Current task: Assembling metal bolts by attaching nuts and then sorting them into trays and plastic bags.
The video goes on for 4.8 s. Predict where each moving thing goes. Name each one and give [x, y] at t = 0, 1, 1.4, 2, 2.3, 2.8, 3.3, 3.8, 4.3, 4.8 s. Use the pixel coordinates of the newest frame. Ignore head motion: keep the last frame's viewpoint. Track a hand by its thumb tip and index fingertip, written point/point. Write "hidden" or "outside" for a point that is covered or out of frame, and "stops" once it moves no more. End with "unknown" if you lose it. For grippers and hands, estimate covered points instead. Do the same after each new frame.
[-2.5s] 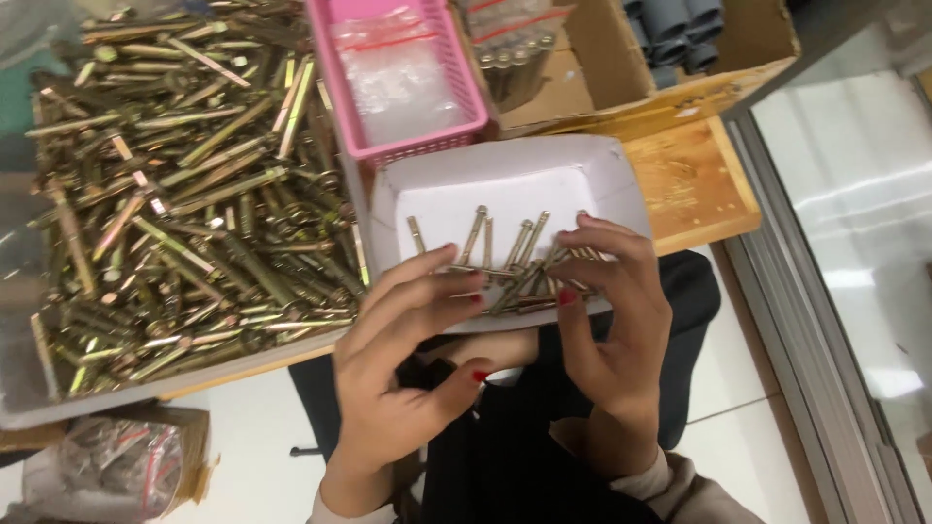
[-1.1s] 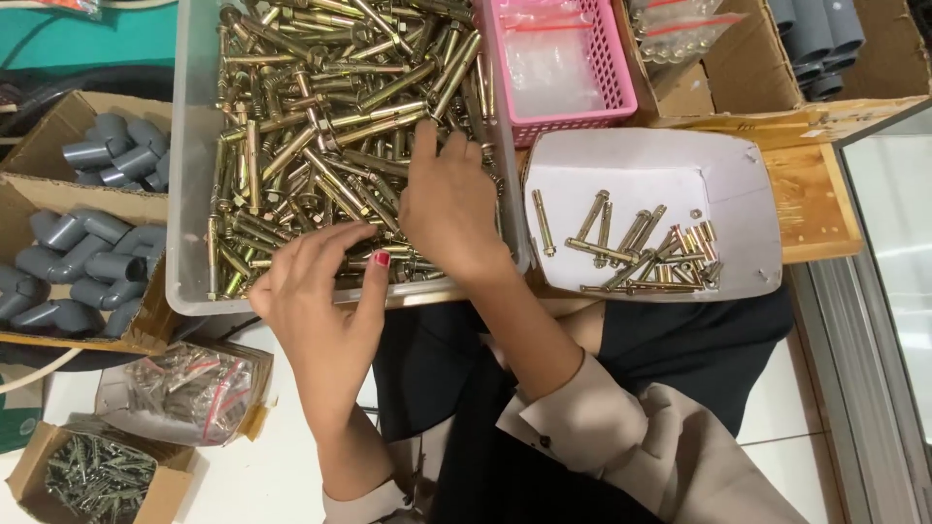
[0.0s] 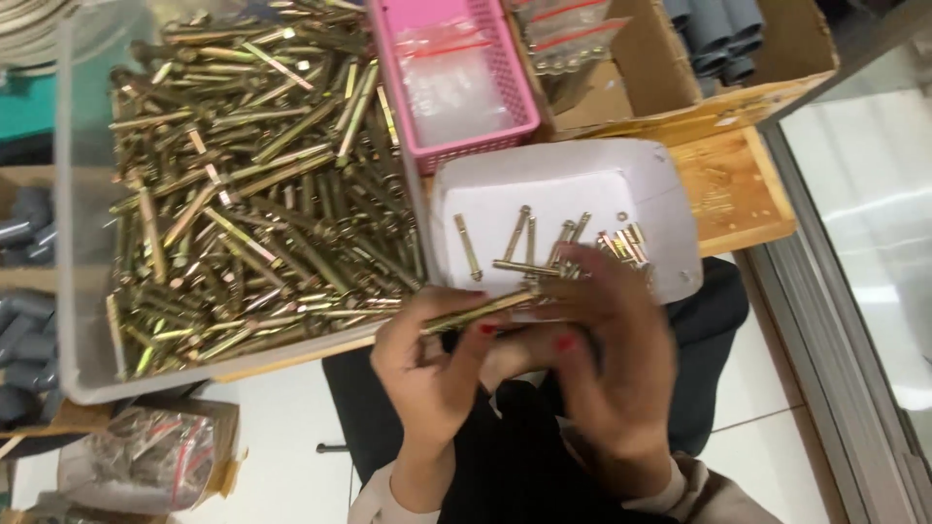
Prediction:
gold anchor bolt with nut: [478, 310] [613, 272] [613, 272] [610, 271] [614, 269] [609, 272] [605, 275] [612, 279] [616, 284] [627, 257]
left hand: [491, 327]/[480, 302] [612, 293]/[619, 277] [610, 294]/[616, 278] [605, 292]/[610, 274] [605, 289]/[609, 272] [604, 290]/[606, 276] [605, 293]/[606, 283] [607, 301]/[607, 283] [597, 311]/[612, 286] [593, 263]/[596, 234]
right hand: [565, 347]/[573, 260] [650, 303]/[647, 252] [657, 305]/[644, 268] [651, 286]/[632, 268] [639, 319]/[646, 233] [627, 318]/[630, 246] [626, 310]/[626, 267] [623, 299]/[619, 283] [628, 303]/[621, 286] [645, 287]/[638, 265]

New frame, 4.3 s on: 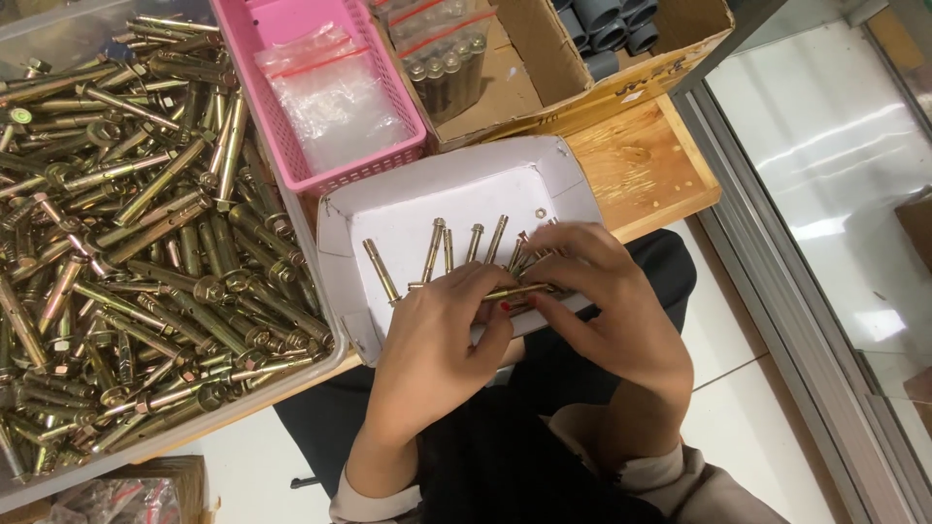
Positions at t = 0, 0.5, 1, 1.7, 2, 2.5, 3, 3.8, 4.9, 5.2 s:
gold anchor bolt with nut: [515, 291] [518, 263] [517, 286] [494, 256] [489, 298] hidden hidden hidden hidden hidden
gold anchor bolt with nut: hidden hidden hidden hidden hidden hidden hidden [204, 171] [516, 299] [513, 288]
left hand: [498, 325]/[509, 296] [479, 279]/[473, 250] [499, 304]/[507, 283] [478, 280]/[482, 268] [511, 307]/[491, 257] [253, 342]/[221, 301] [118, 264]/[100, 215] [197, 186]/[199, 169] [546, 317]/[552, 209] [537, 303]/[554, 202]
right hand: [536, 306]/[525, 291] [552, 285]/[539, 265] [539, 304]/[524, 284] [546, 293]/[527, 239] [560, 283]/[553, 202] [378, 344]/[335, 288] [202, 359]/[215, 312] [183, 369]/[172, 310] [564, 303]/[550, 282] [576, 299]/[566, 277]

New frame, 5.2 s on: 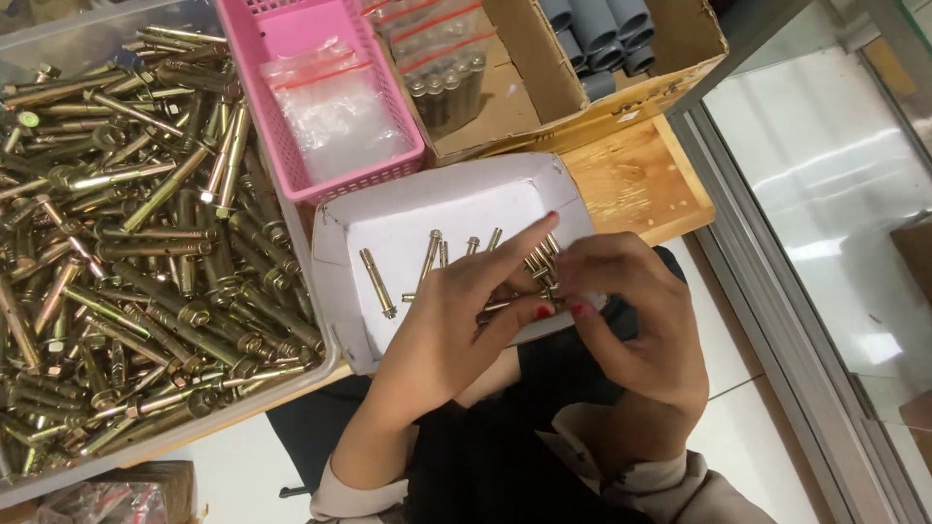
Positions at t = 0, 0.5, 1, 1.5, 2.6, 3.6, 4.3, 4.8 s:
gold anchor bolt with nut: [513, 301] [509, 299] [516, 304] [518, 300] [532, 301] [544, 273] [526, 287] [521, 285]
left hand: [535, 317]/[555, 218] [521, 312]/[521, 207] [520, 319]/[529, 213] [515, 314]/[524, 214] [517, 311]/[524, 223] [498, 291]/[504, 243] [508, 290]/[507, 281] [507, 290]/[518, 279]
right hand: [574, 313]/[565, 292] [567, 336]/[539, 267] [567, 336]/[539, 275] [560, 315]/[538, 284] [563, 323]/[554, 299] [570, 288]/[562, 268] [552, 311]/[543, 290] [559, 306]/[551, 257]

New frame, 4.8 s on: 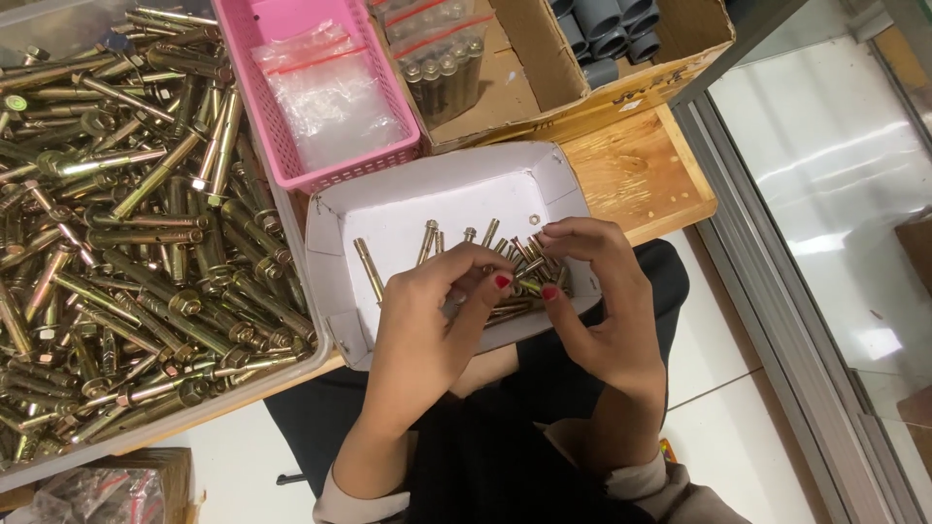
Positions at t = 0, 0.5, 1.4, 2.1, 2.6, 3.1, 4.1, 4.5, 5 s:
gold anchor bolt with nut: [513, 281] [524, 309] hidden hidden hidden hidden hidden hidden hidden
clear zip bag with red seal: hidden hidden [319, 117] [379, 136] [437, 253] [423, 237] [494, 171] [495, 170] [500, 165]
left hand: [499, 287]/[510, 276] [533, 327]/[513, 319] [257, 115]/[193, 11] [347, 149]/[319, 82] [427, 232]/[448, 243] [437, 222]/[431, 219] [417, 227]/[426, 197] [405, 206]/[412, 188] [386, 214]/[391, 135]
right hand: [552, 303]/[544, 252] [562, 289]/[554, 239] [318, 74]/[299, 44] [418, 137]/[445, 67] [469, 237]/[469, 231] [465, 229]/[453, 235] [591, 194]/[600, 203] [588, 197]/[599, 202] [608, 203]/[608, 205]

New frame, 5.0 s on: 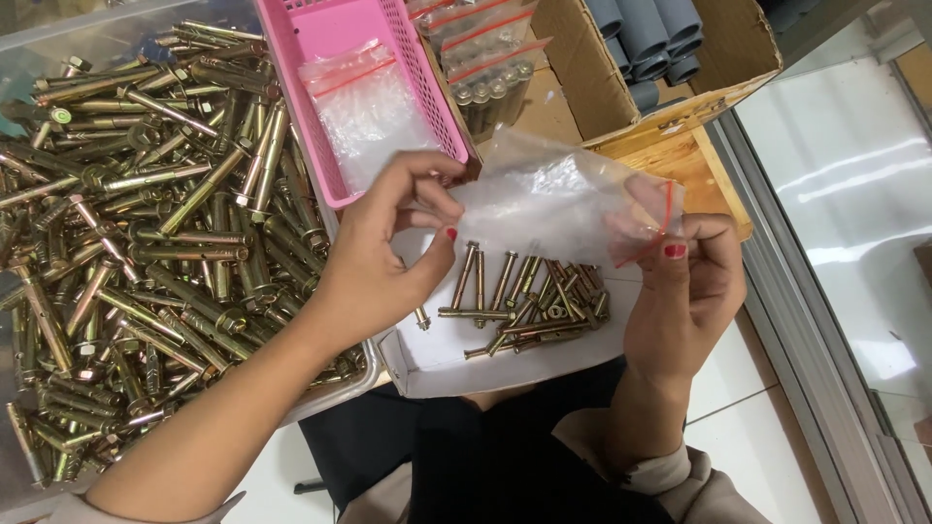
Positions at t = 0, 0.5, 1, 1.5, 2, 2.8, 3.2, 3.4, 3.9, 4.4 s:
clear zip bag with red seal: [565, 201] [542, 214] [480, 212] [402, 179] [389, 191] [405, 219] [396, 241] [382, 251] [387, 243] [407, 215]
gold anchor bolt with nut: [473, 313] [473, 313] [473, 313] [473, 313] [499, 241] [559, 222] [466, 252] [429, 255] [429, 246] [421, 263]
left hand: [443, 244]/[457, 167] [429, 198]/[439, 155] [424, 204]/[466, 161] [348, 183]/[397, 131] [328, 191]/[388, 142] [346, 208]/[418, 163] [370, 241]/[431, 183] [366, 245]/[431, 186] [363, 232]/[434, 226] [359, 232]/[446, 205]
right hand: [672, 244]/[669, 244] [650, 246]/[644, 244] [586, 263]/[589, 244] [473, 322]/[457, 301] [521, 267]/[524, 233] [608, 221]/[654, 215] [518, 249]/[543, 229] [477, 274]/[478, 210] [471, 260]/[483, 202] [486, 203]/[481, 184]

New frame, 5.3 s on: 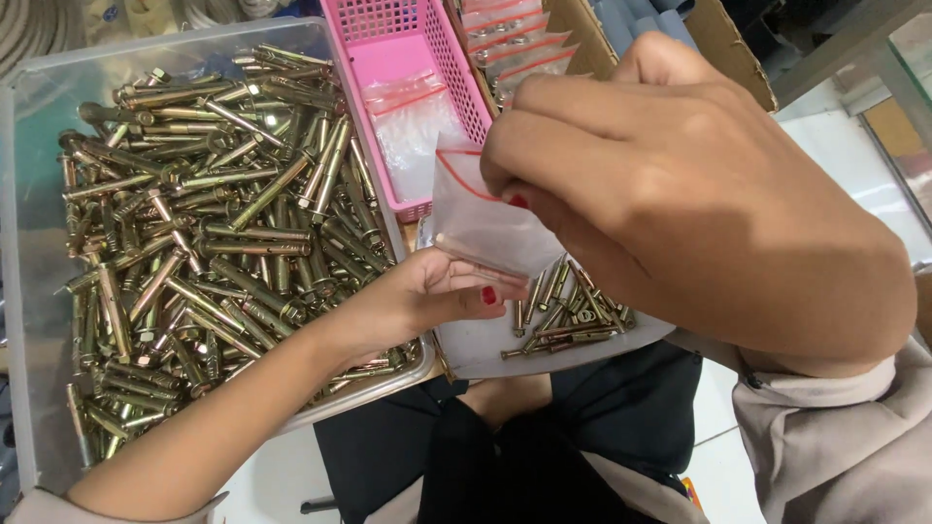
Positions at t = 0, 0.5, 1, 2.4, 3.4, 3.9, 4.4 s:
clear zip bag with red seal: [488, 218] [465, 155] [440, 159] [478, 201] [473, 208] [445, 187] [453, 151]
gold anchor bolt with nut: [481, 262] [385, 208] [387, 217] [409, 231] [400, 229] [413, 245] [427, 227]
gold anchor bolt with nut: [481, 286] [481, 286] [481, 286] [664, 180] [535, 201] [488, 188] [457, 216]
left hand: [494, 307]/[520, 280] [420, 198]/[452, 199] [392, 185]/[428, 191] [417, 208]/[449, 176] [462, 253]/[468, 186] [409, 215]/[460, 189] [457, 242]/[478, 225]
right hand: [517, 177]/[518, 179] [578, 138]/[571, 128] [514, 273]/[519, 261] [689, 181]/[745, 175] [553, 190]/[567, 167] [513, 173]/[507, 162] [486, 128]/[481, 116]

